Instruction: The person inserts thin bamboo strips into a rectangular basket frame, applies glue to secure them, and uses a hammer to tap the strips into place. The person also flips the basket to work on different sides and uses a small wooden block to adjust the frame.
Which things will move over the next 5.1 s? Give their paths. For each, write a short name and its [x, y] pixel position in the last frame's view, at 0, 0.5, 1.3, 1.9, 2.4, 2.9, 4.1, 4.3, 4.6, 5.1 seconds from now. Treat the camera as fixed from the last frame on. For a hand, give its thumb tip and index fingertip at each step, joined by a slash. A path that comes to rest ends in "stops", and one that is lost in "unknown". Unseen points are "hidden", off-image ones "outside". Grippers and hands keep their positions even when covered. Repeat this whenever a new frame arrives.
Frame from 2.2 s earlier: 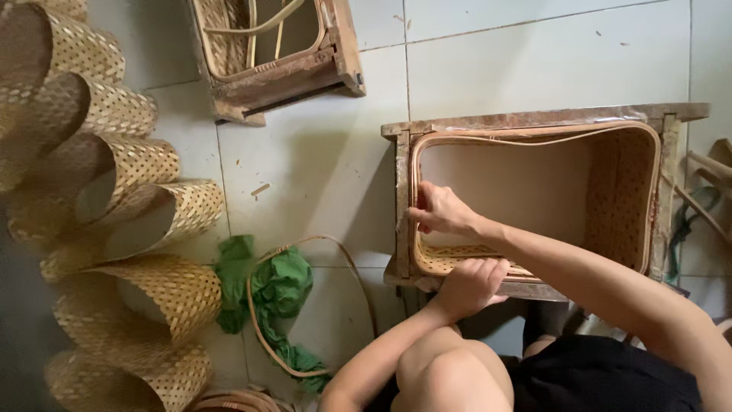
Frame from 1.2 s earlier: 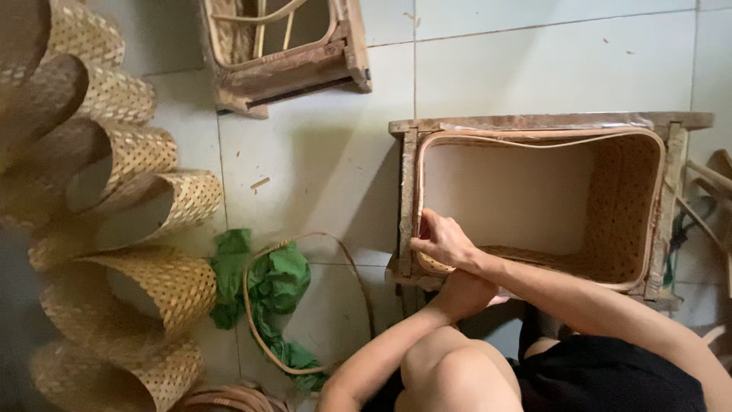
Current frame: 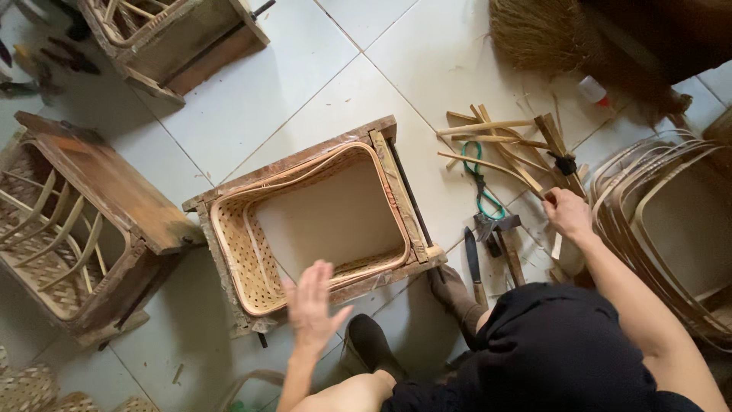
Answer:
woven basket in wooden mold frame: [315, 229] [299, 239] [293, 281] [289, 274] [289, 274] [289, 274] [308, 275] [309, 277] [304, 279] [311, 276]
long bamboo strip: [501, 169] [485, 189] [309, 330] hidden hidden hidden [305, 226] [309, 227] [307, 228] [306, 219]
left hand: [351, 309]/[330, 265] [384, 290]/[386, 265] [361, 333]/[360, 307] [345, 254]/[347, 249] [357, 248]/[349, 240] [343, 242]/[344, 237] [294, 220]/[298, 221] [296, 222]/[298, 220] [292, 228]/[295, 216] [305, 234]/[320, 234]
right hand: [536, 199]/[540, 193] [527, 232]/[531, 218] outside [199, 228]/[206, 217] [231, 225]/[226, 215] [228, 235]/[228, 227] [334, 222]/[322, 197] [336, 224]/[321, 202] [338, 225]/[317, 198] [424, 131]/[432, 117]

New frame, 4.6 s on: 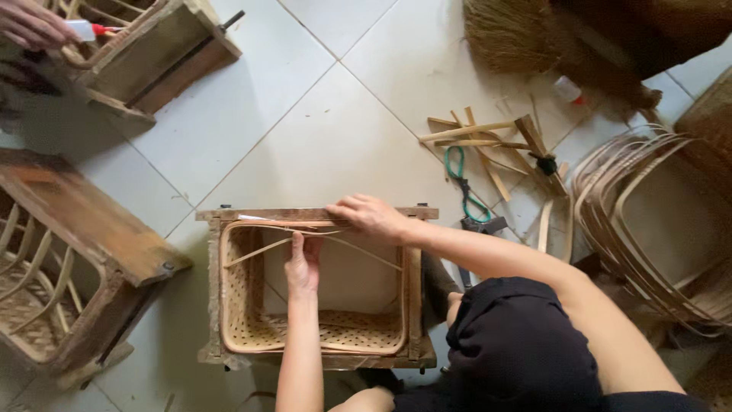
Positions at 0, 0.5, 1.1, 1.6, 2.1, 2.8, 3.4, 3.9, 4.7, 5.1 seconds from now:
woven basket in wooden mold frame: [315, 286] [320, 283] [326, 273] [318, 273] [318, 273] [318, 273] [320, 261] [281, 216] [296, 214] [316, 222]
long bamboo strip: [315, 235] [270, 193] stops
long bamboo strip: [467, 132] [475, 124] [403, 195] [314, 284] [307, 268] [306, 267] [300, 213] stops
left hand: [298, 235]/[299, 223] [311, 240]/[325, 239] [399, 336]/[405, 302] [378, 297]/[377, 292] [371, 274]/[378, 271] [369, 263]/[375, 263] [309, 350]/[299, 317] [332, 288]/[307, 270] [344, 287]/[319, 271] [359, 301]/[336, 282]
right hand: [346, 229]/[324, 203] [423, 129]/[430, 114] [348, 111]/[347, 94] [207, 295]/[215, 278] [246, 265]/[241, 255] [253, 269]/[249, 261] [398, 345]/[360, 322] [384, 227]/[358, 226] [374, 267]/[344, 253] [372, 293]/[348, 270]

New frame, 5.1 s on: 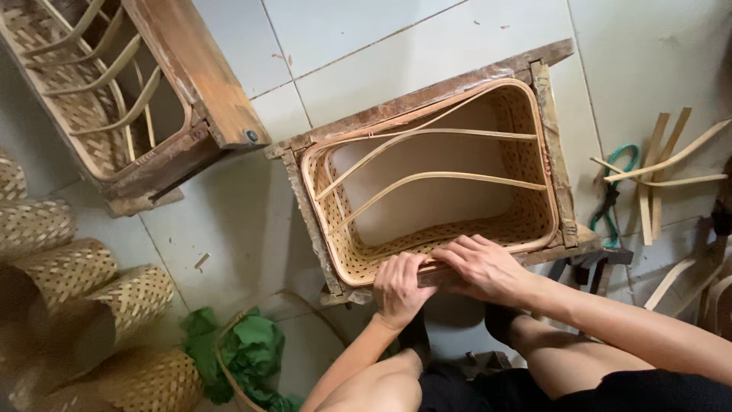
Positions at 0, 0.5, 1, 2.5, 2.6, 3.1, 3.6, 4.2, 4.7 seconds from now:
woven basket in wooden mold frame: [429, 181] [433, 182] [432, 182] [428, 202] [425, 200] [427, 195] stops
short curved bamboo strip: [672, 160] [672, 160] [672, 160] [672, 160] [688, 161] [710, 173] [535, 193] [508, 178] [500, 177]
left hand: [434, 286]/[423, 259] [438, 287]/[429, 267] [437, 286]/[426, 261] [445, 294]/[440, 270] [454, 292]/[449, 267] [460, 287]/[457, 260] [456, 289]/[457, 262] [459, 288]/[455, 263] [465, 285]/[454, 263]
right hand: [455, 287]/[440, 252] [450, 289]/[439, 264] [453, 287]/[440, 262] [627, 188]/[620, 170] [625, 185]/[629, 170] [639, 143]/[641, 137] [524, 105]/[512, 108] [487, 116]/[488, 120] [480, 112]/[482, 113]

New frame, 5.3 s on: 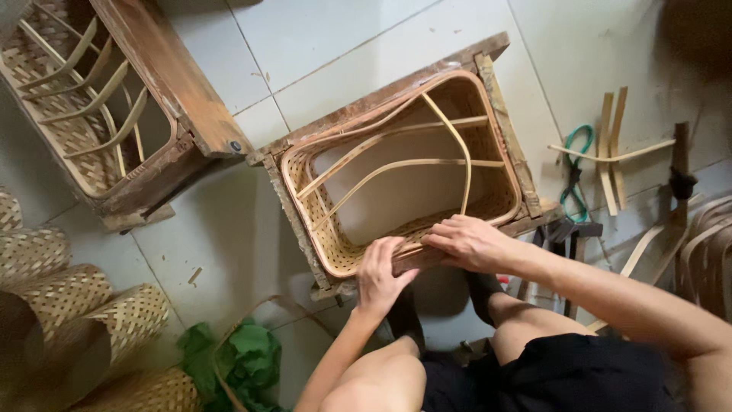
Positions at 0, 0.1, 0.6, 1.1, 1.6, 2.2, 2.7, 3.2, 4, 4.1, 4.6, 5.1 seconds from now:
short kinked bamboo strip: [612, 159] [612, 159] [612, 159] [612, 159] [622, 145] [434, 179] [439, 178] [447, 176] [441, 177] [442, 176] [441, 179] [436, 176]
left hand: [418, 272]/[404, 243] [414, 270]/[401, 247] [415, 270]/[406, 252] [415, 274]/[407, 254] [420, 272]/[410, 252] [417, 271]/[408, 250] [418, 272]/[408, 252] [421, 268]/[409, 249] [377, 122]/[375, 109] [377, 123]/[374, 112] [383, 117]/[380, 107] [381, 112]/[378, 110]
right hand: [444, 267]/[425, 241] [445, 266]/[424, 241] [442, 267]/[424, 246] [449, 243]/[426, 232] [558, 115]/[565, 122] [395, 98]/[398, 104] [404, 113]/[406, 122] [418, 114]/[419, 127] [409, 126]/[414, 124] [410, 125]/[415, 124] [407, 121]/[411, 121] [400, 122]/[402, 120]

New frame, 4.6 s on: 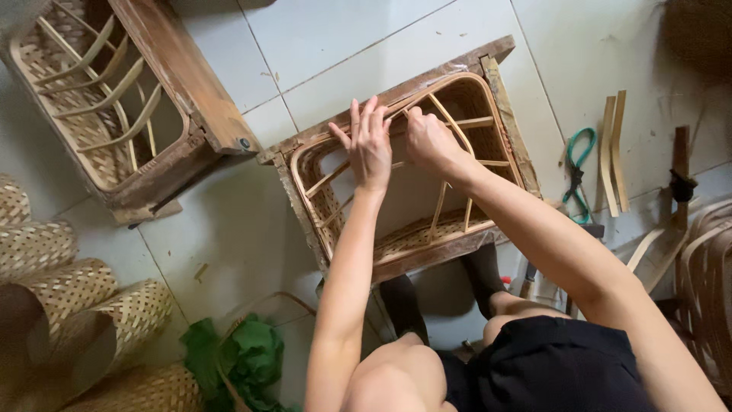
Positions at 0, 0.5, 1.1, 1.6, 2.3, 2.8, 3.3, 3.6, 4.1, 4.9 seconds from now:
woven basket in wooden mold frame: [406, 174] [408, 175] [401, 174] [401, 175] [406, 177] [372, 192] [361, 192] [370, 193] [415, 186] [415, 186]
white glue bottle with red cap: outside outside outside outside outside outside outside outside [640, 107] hidden
left hand: [388, 119]/[386, 109] [387, 114]/[384, 112] [357, 133]/[355, 123] [354, 133]/[357, 122] [417, 274]/[413, 252] [392, 281]/[389, 260] [377, 283]/[371, 263] [387, 281]/[384, 257] [575, 170]/[584, 95] unknown
right hand: [412, 124]/[416, 123] [405, 124]/[408, 122] [383, 130]/[365, 88] [381, 116]/[357, 89] [574, 215]/[574, 196] [628, 272]/[629, 259] outside outside [728, 114]/[630, 84] unknown

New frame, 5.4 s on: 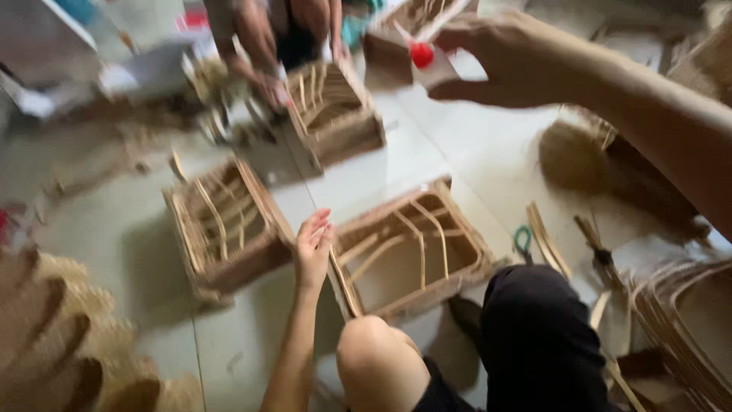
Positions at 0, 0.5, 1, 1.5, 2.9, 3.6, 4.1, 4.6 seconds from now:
woven basket in wooden mold frame: [406, 257] [397, 249] [397, 247] [398, 246] [399, 245] [399, 244] [400, 245] [407, 259]
white glue bottle with red cap: [432, 64] [434, 269] [428, 280] [418, 279] [407, 272] [408, 271] [409, 275] [445, 229]
left hand: [333, 226]/[327, 211] [365, 314]/[344, 296] [361, 316]/[343, 298] [361, 316]/[343, 300] [359, 319]/[341, 304] [359, 317]/[341, 303] [359, 318]/[341, 303] [357, 312]/[322, 308]
right hand: [436, 103]/[432, 66] [452, 267]/[420, 263] [445, 281]/[414, 275] [429, 283]/[409, 281] [418, 280]/[405, 276] [419, 280]/[407, 276] [421, 283]/[410, 279] [450, 237]/[435, 218]

